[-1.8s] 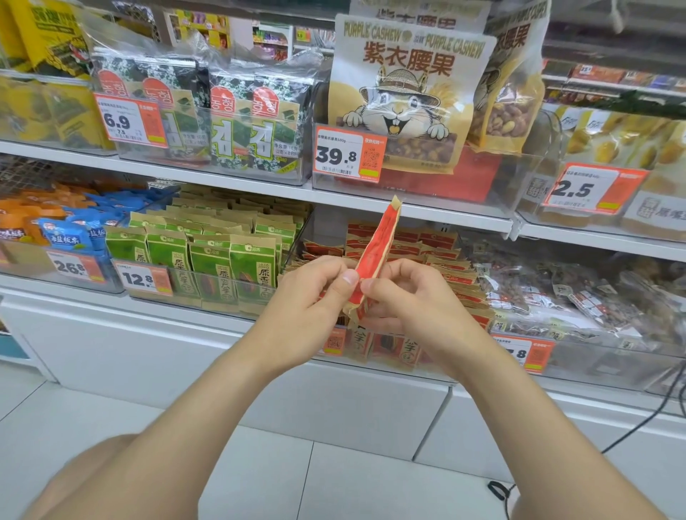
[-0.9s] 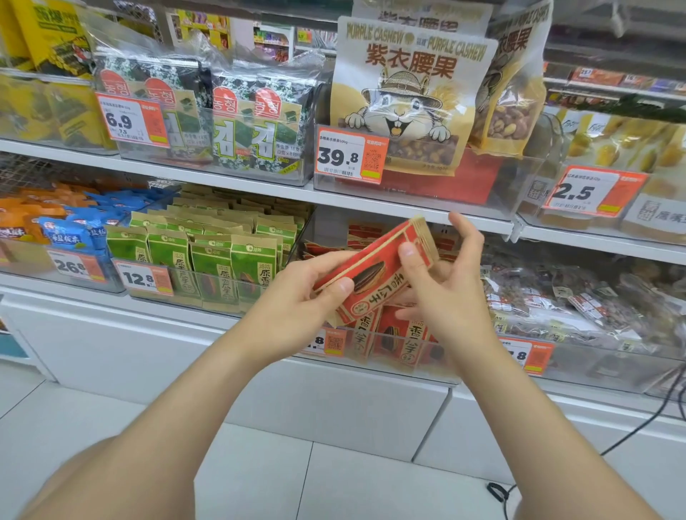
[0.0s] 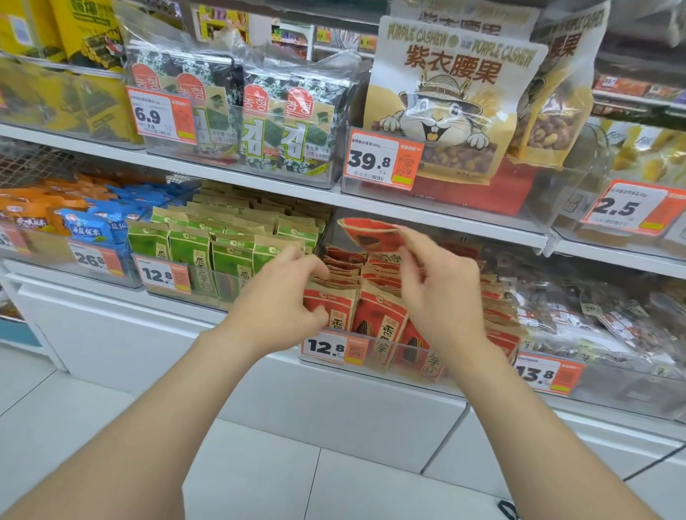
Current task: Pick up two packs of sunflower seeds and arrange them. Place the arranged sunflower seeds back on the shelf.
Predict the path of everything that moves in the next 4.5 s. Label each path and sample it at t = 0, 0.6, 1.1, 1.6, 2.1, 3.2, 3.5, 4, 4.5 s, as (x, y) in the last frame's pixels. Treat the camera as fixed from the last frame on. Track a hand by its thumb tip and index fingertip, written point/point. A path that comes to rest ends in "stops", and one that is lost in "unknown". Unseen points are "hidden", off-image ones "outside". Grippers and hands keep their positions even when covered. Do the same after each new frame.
red sunflower seed pack: (373, 235) (343, 238) (341, 239) (353, 221) stops
left hand: (327, 309)/(330, 276) (325, 298)/(323, 270) (322, 297)/(321, 275) (313, 308)/(311, 286) (310, 311)/(304, 299) (310, 282)/(311, 252) (342, 280)/(338, 257) (342, 270)/(328, 260) (349, 286)/(359, 260)
right hand: (407, 250)/(396, 225) (364, 247)/(351, 231) (345, 251)/(349, 245) (344, 257)/(333, 269) (336, 243)/(346, 241) (350, 246)/(354, 245) (358, 271)/(361, 256) (381, 291)/(380, 287) (380, 284)/(396, 320)

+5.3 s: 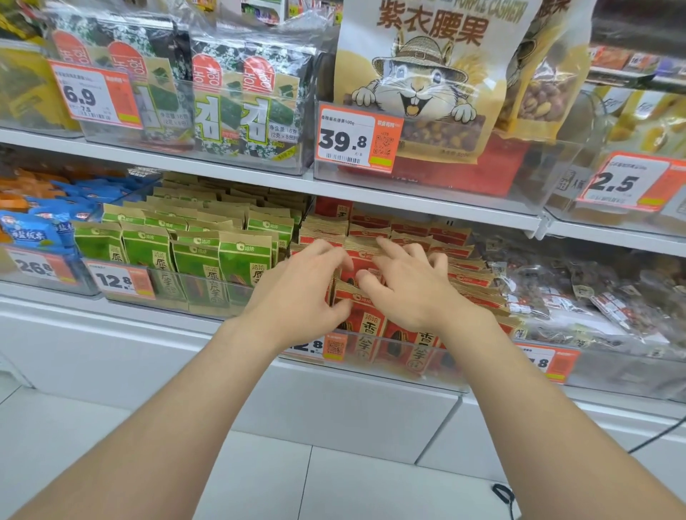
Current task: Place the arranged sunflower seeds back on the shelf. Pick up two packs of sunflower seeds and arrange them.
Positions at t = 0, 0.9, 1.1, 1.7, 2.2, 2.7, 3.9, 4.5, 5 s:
red sunflower seed pack: hidden hidden hidden hidden hidden hidden (379, 322) (397, 337) (384, 335)
left hand: (353, 294)/(354, 267) (368, 304)/(366, 258) (366, 309)/(363, 265) (361, 264)/(365, 263) (361, 280)/(360, 277) (363, 268)/(366, 267) (335, 253)/(373, 268) (391, 268)/(408, 279) (381, 264)/(387, 264)
right hand: (362, 269)/(371, 280) (407, 266)/(408, 264) (401, 273)/(401, 259) (434, 289)/(446, 263) (428, 270)/(430, 239) (426, 264)/(426, 247) (403, 269)/(391, 297) (391, 273)/(402, 301) (395, 280)/(386, 299)

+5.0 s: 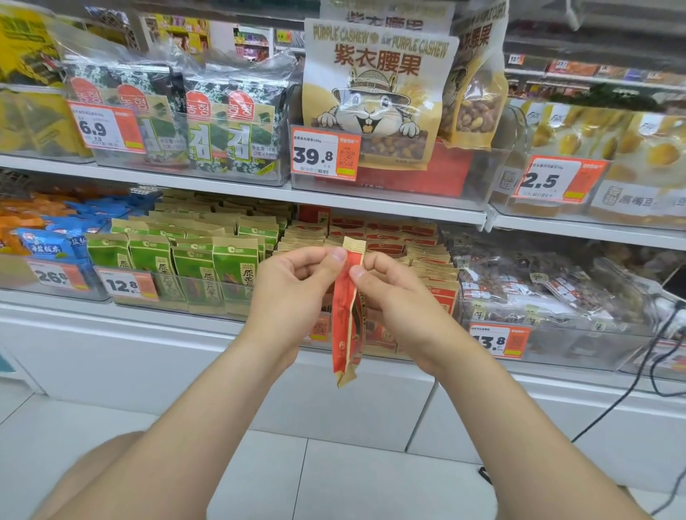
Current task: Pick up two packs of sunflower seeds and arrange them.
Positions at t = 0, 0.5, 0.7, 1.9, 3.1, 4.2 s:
red sunflower seed pack: (346, 311) (348, 297) (370, 276) (369, 256) (370, 259) (331, 326)
left hand: (341, 253)/(346, 254) (335, 252)/(340, 253) (358, 265)/(359, 282) (355, 277)/(354, 305) (344, 285)/(341, 305) (327, 266)/(331, 265)
right hand: (354, 267)/(347, 283) (341, 295)/(360, 295) (366, 252)/(373, 278) (362, 298)/(367, 280) (375, 268)/(387, 241) (361, 279)/(349, 288)

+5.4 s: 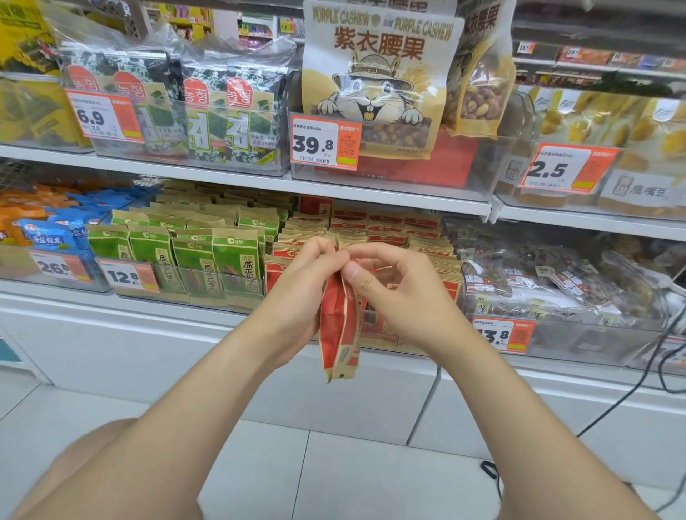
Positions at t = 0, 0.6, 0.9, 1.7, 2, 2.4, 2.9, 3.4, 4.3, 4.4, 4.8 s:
red sunflower seed pack: (339, 316) (357, 278) (356, 266) (359, 243) (357, 241) (353, 239) (349, 242) (336, 256) (342, 297) (341, 296) (342, 303)
left hand: (348, 253)/(339, 264) (352, 268)/(344, 293) (353, 281)/(343, 295) (354, 277)/(352, 298) (342, 280)/(349, 301) (336, 277)/(341, 292) (349, 259)/(339, 285) (324, 259)/(342, 246) (324, 259)/(332, 247) (321, 260)/(323, 247) (357, 279)/(334, 270)
right hand: (345, 269)/(339, 254) (360, 269)/(370, 271) (359, 263)/(367, 269) (357, 263)/(355, 285) (360, 281)/(366, 286) (358, 275)/(355, 279) (353, 276)/(361, 292) (349, 275)/(371, 235) (353, 283)/(347, 279) (358, 276)/(348, 280) (362, 271)/(349, 279)

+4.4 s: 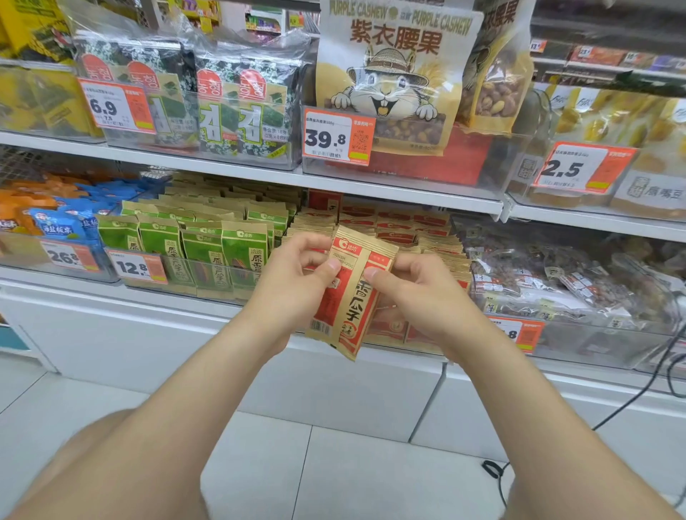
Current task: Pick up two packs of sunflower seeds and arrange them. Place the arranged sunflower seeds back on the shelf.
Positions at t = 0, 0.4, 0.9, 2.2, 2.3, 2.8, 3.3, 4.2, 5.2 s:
red sunflower seed pack: (352, 292) (353, 298) (352, 314) (371, 269) (380, 254) (350, 266) (341, 271) (338, 259) (338, 259)
left hand: (332, 255)/(334, 242) (368, 274)/(345, 265) (344, 265)/(344, 287) (324, 249)/(335, 240) (312, 265)/(326, 245) (317, 271)/(325, 241) (319, 258)/(319, 239) (327, 282)/(332, 275) (316, 257)/(328, 251)
right hand: (369, 271)/(359, 276) (373, 267)/(360, 274) (376, 278)/(375, 303) (364, 249)/(366, 239) (375, 243)/(378, 229) (341, 266)/(353, 248) (349, 263)/(342, 247) (368, 246)/(355, 243) (429, 194)/(426, 176)

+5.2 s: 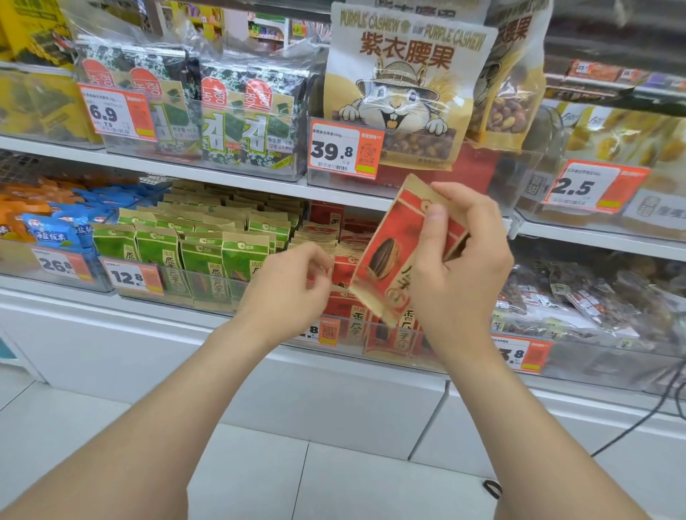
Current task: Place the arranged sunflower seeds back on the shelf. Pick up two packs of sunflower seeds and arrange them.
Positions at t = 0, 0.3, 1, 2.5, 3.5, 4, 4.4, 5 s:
red sunflower seed pack: (405, 249) (351, 319) (358, 328) (365, 250) (351, 255) (373, 292) (357, 310) (351, 339)
left hand: (321, 272)/(332, 266) (344, 249)/(362, 266) (386, 278)/(374, 287) (368, 253)/(356, 279) (368, 268)/(362, 253) (359, 272)/(385, 275) (344, 265)/(356, 269) (361, 294)/(345, 301)
right hand: (443, 213)/(439, 194) (376, 265)/(367, 251) (386, 275)/(377, 273) (365, 276)/(372, 279) (344, 307)/(356, 320) (396, 269)/(382, 268) (388, 279)/(380, 291) (377, 303)/(373, 318)

